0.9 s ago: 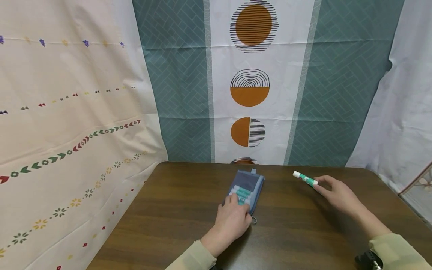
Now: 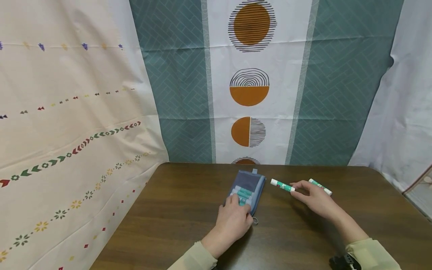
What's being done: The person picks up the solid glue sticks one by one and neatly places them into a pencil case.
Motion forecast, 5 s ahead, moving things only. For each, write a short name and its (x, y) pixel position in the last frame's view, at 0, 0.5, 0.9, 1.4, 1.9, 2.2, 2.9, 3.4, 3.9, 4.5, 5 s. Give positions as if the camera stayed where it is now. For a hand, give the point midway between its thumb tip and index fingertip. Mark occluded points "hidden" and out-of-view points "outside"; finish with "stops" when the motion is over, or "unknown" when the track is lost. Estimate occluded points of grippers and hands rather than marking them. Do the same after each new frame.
green and white glue stick: (283, 186) (277, 188) (271, 189) (271, 190) (270, 190) (271, 193) (263, 189) (255, 188) (250, 187) stops
right hand: (289, 192) (284, 195) (279, 195) (278, 196) (277, 196) (278, 197) (269, 192) (262, 192) (257, 191) stops

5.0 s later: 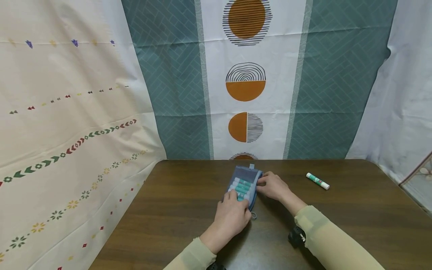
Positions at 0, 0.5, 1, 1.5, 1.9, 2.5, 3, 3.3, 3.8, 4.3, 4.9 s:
right hand: (253, 186) (255, 187) (268, 185) (288, 182) (303, 181) (320, 182) (324, 185) stops

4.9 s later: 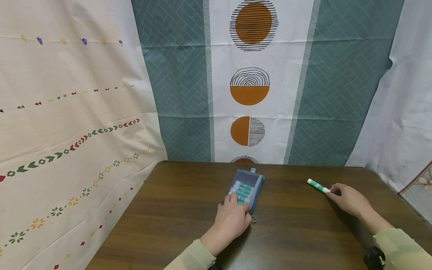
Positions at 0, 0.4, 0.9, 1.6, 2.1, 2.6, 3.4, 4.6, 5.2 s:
green and white glue stick: (319, 186) (312, 185) (301, 184) (281, 187) (271, 188) (263, 187) (255, 185) (250, 184) (248, 184)
right hand: (327, 193) (321, 193) (309, 191) (289, 192) (277, 192) (270, 190) (262, 189) (259, 192) (258, 192)

